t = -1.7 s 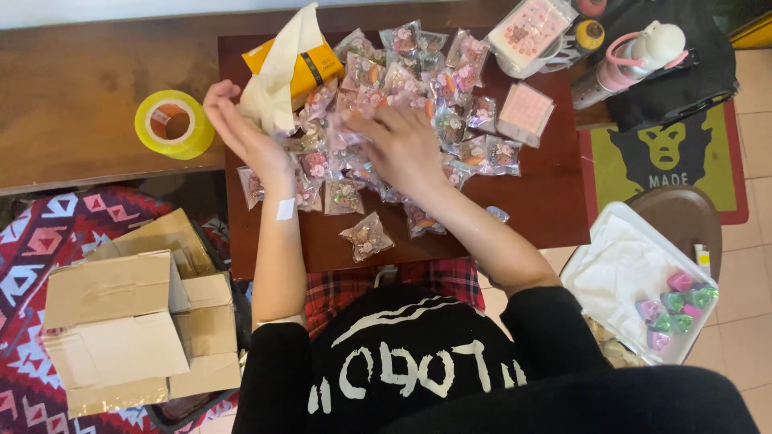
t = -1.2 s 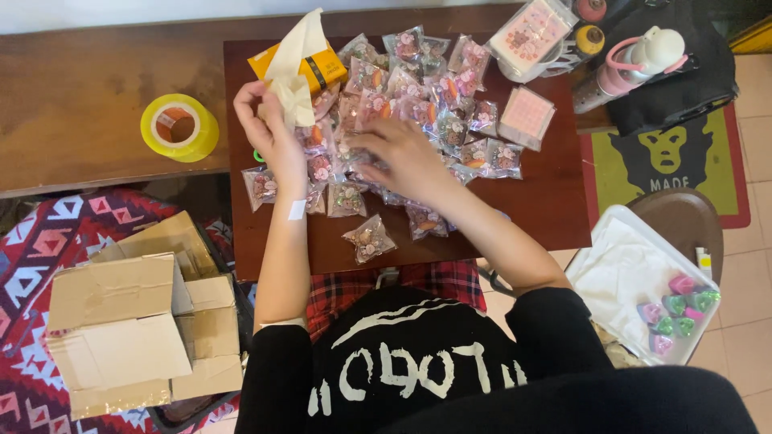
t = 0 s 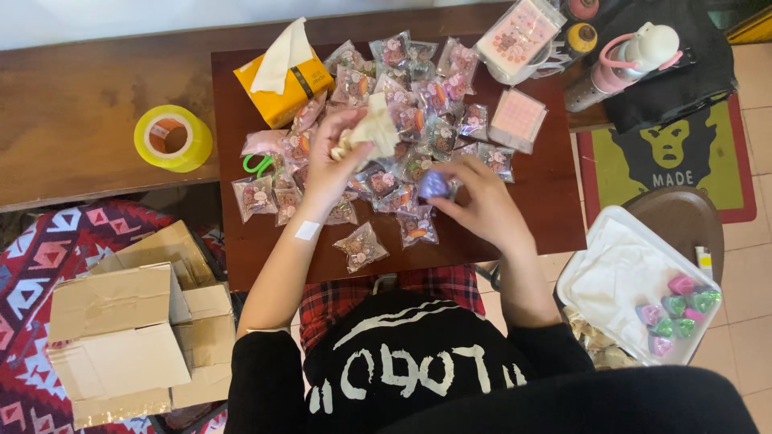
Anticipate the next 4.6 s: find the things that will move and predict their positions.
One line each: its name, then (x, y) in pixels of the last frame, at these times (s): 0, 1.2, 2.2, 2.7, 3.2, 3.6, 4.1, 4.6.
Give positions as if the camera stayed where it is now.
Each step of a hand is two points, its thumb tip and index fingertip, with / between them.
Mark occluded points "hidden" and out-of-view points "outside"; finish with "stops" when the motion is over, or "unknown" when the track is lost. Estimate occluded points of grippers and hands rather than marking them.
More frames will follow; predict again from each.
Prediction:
cream paper tissue: (372, 130) (374, 149) (399, 146) (387, 147) (401, 145) (384, 138) (375, 179) (402, 170)
purple heart-shaped box: (433, 186) (391, 159) (388, 157) (373, 159) (389, 164) (383, 161) (356, 147) (364, 144)
left hand: (371, 147)/(358, 112) (382, 173)/(372, 128) (388, 179)/(380, 141) (386, 175)/(358, 158) (394, 184)/(370, 165) (394, 175)/(376, 148) (374, 167)/(354, 138) (362, 158)/(364, 133)
right hand: (431, 203)/(432, 170) (393, 178)/(421, 118) (398, 173)/(411, 131) (393, 173)/(396, 140) (407, 162)/(410, 145) (400, 166)/(397, 141) (394, 175)/(392, 144) (407, 154)/(408, 139)

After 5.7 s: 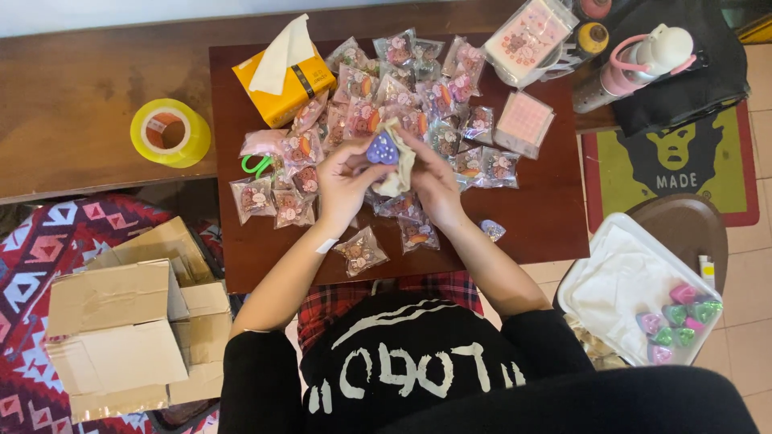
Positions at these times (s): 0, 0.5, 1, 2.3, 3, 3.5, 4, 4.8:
cream paper tissue: (398, 169) (398, 171) (403, 179) (410, 166) (402, 170) (368, 226) (375, 231) (378, 191)
purple heart-shaped box: (382, 149) (398, 150) (402, 152) (381, 155) (369, 149) (359, 199) (359, 206) (357, 190)
filled bear-print packet: (361, 252) (361, 252) (361, 252) (361, 252) (361, 252) (361, 252) (361, 252) (375, 246)
left hand: (388, 169)/(376, 147) (386, 166)/(387, 138) (393, 172)/(389, 151) (390, 173)/(379, 140) (382, 163)/(358, 136) (365, 212)/(358, 175) (361, 216)/(353, 188) (351, 189)/(346, 180)
right hand: (414, 178)/(401, 134) (401, 172)/(407, 131) (406, 170)/(406, 137) (404, 169)/(413, 141) (403, 170)/(409, 144) (373, 198)/(379, 179) (372, 214)/(376, 191) (386, 258)/(373, 233)

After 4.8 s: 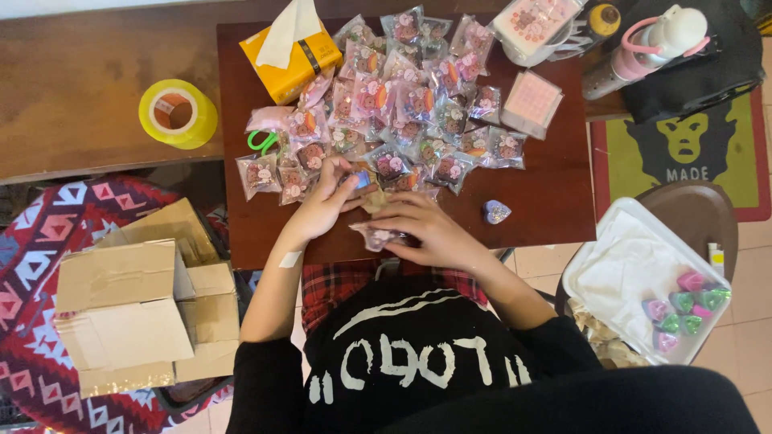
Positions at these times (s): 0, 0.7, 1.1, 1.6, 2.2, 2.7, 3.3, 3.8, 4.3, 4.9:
purple heart-shaped box: (359, 180) (346, 168) (406, 159) (455, 114) (492, 126) (482, 138) (435, 120) (406, 125) (400, 128) (411, 134)
pink checked plastic pouch: (532, 101) (532, 101) (532, 101) (538, 86) (526, 90) (520, 112) (474, 75) (414, 79) (400, 85) (410, 80)
stack of plastic pouches: (531, 105) (531, 105) (520, 106) (520, 97) (508, 90) (518, 87) (515, 101) stops
filled bear-print packet: (378, 235) (368, 205) (362, 215) stops
left hand: (353, 179)/(348, 170) (354, 179)/(332, 154) (418, 182)/(413, 130) (461, 136)/(459, 102) (494, 145)/(500, 116) (480, 157)/(488, 127) (440, 143)/(446, 109) (418, 147)/(412, 107) (411, 147)/(406, 110) (414, 155)/(412, 113)
right hand: (389, 248)/(375, 222) (392, 226)/(383, 204) (539, 100)/(553, 76) (543, 83)/(545, 63) (559, 79)/(519, 102) (516, 111)/(513, 94) (509, 119)/(513, 104) (450, 151)/(453, 118) (419, 143)/(419, 129) (423, 146)/(430, 129)

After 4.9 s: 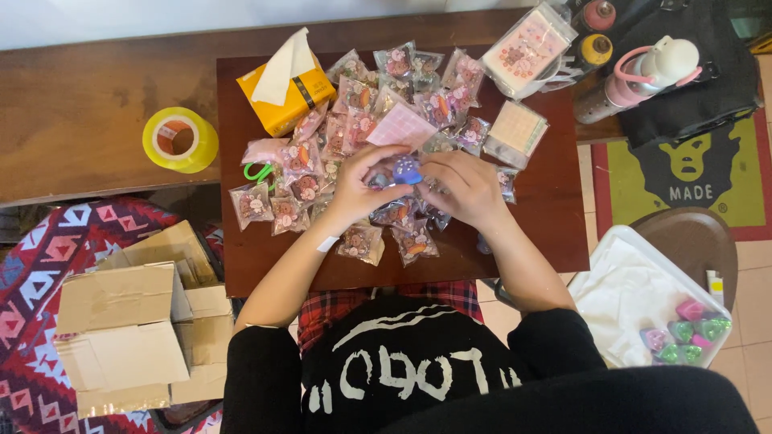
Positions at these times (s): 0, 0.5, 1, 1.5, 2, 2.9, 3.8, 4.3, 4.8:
pink checked plastic pouch: (402, 128) (378, 141) (378, 143) (381, 159) (383, 167) (368, 148) (391, 164) (408, 174) (406, 171)
left hand: (410, 189)/(407, 149) (386, 154)/(338, 101) (387, 165)/(383, 151) (398, 173)/(395, 155) (402, 181)/(395, 151) (373, 154)/(384, 142) (400, 180)/(389, 153) (401, 179)/(397, 158) (400, 179)/(391, 159)
right hand: (418, 181)/(425, 167) (428, 171)/(436, 151) (426, 170)/(432, 152) (426, 170)/(430, 150) (422, 174)/(425, 154) (441, 154)/(431, 147) (424, 170)/(454, 156) (425, 168)/(441, 151) (422, 171)/(430, 162)

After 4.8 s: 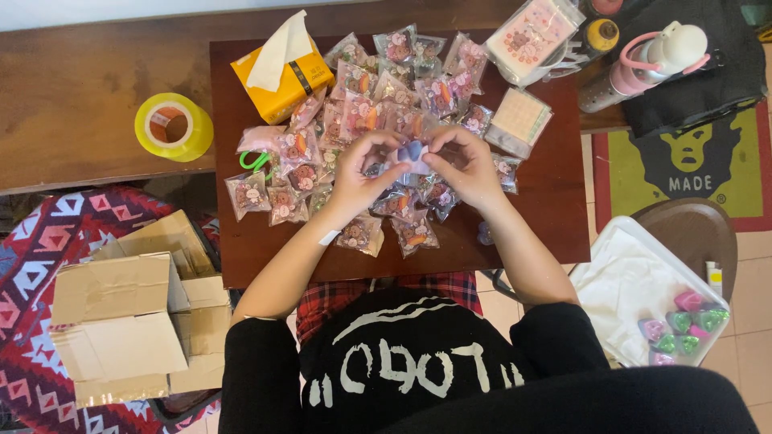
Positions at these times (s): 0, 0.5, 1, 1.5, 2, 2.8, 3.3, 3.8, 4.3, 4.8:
pink checked plastic pouch: (411, 159) (418, 156) (414, 153) (420, 158) (417, 157) (417, 165) (421, 168) (424, 171) stops
left hand: (405, 167)/(396, 147) (396, 157)/(394, 151) (393, 154)/(386, 149) (410, 175)/(402, 144) (403, 163)/(397, 147) (402, 162)/(390, 160) (402, 162)/(401, 140) (398, 166)/(404, 163) (399, 166)/(409, 159) (406, 165)/(411, 156)
right hand: (427, 160)/(435, 151) (436, 152)/(442, 147) (432, 158)/(437, 142) (431, 160)/(432, 137) (435, 153)/(433, 140) (437, 151)/(440, 140) (441, 157)/(439, 152) (444, 156)/(444, 155) (447, 153)/(444, 153) (440, 155)/(441, 149)

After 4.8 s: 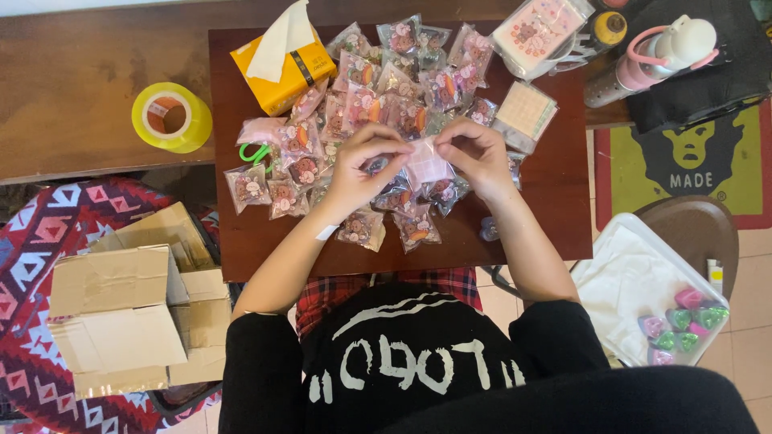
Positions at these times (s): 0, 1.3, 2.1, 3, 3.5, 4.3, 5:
cream paper tissue: hidden (358, 189) (358, 189) (371, 192) (389, 199) (392, 180) (400, 194)
purple heart-shaped box: (490, 229) (490, 229) (490, 229) (498, 218) (436, 188) (412, 196) (418, 194)
pink checked plastic pouch: (427, 163) (342, 123) (361, 109) (378, 109) stops
left hand: (405, 160)/(409, 151) (353, 122)/(347, 108) (363, 107)/(348, 86) (369, 200)/(365, 183) (372, 175)/(362, 164) (396, 174)/(383, 158) (400, 202)/(398, 166)
right hand: (439, 149)/(440, 144) (454, 128)/(454, 120) (493, 87)/(494, 80) (488, 234)/(492, 203) (430, 204)/(439, 166) (412, 214)/(424, 174) (416, 214)/(426, 178)

